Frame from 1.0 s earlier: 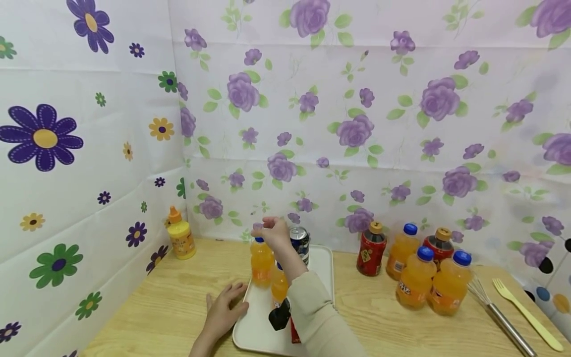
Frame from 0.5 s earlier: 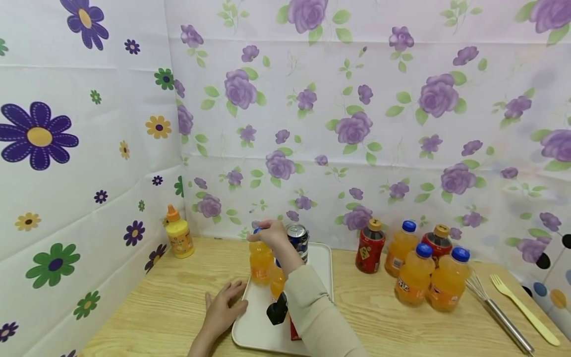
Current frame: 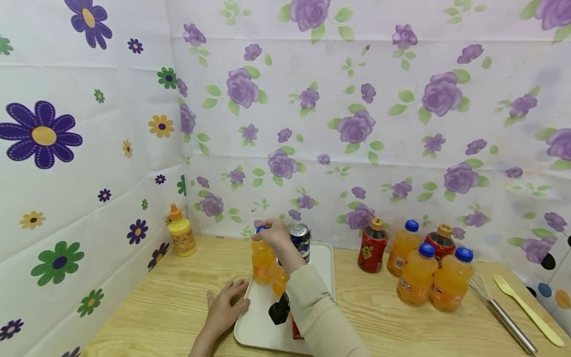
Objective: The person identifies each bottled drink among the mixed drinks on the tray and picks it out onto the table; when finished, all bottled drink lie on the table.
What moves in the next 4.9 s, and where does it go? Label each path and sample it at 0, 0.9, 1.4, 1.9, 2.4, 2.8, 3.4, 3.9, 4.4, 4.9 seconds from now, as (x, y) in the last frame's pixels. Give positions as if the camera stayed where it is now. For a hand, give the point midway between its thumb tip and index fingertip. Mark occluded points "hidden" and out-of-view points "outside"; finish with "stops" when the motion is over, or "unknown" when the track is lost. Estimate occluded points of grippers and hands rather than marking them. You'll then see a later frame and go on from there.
orange soda bottle with blue cap: (263, 258) (259, 217) (340, 221) (371, 262) (375, 273) stops
right hand: (252, 232) (260, 184) (334, 183) (361, 228) (366, 240) (365, 241) (290, 241) (268, 254) (270, 260) (274, 251)

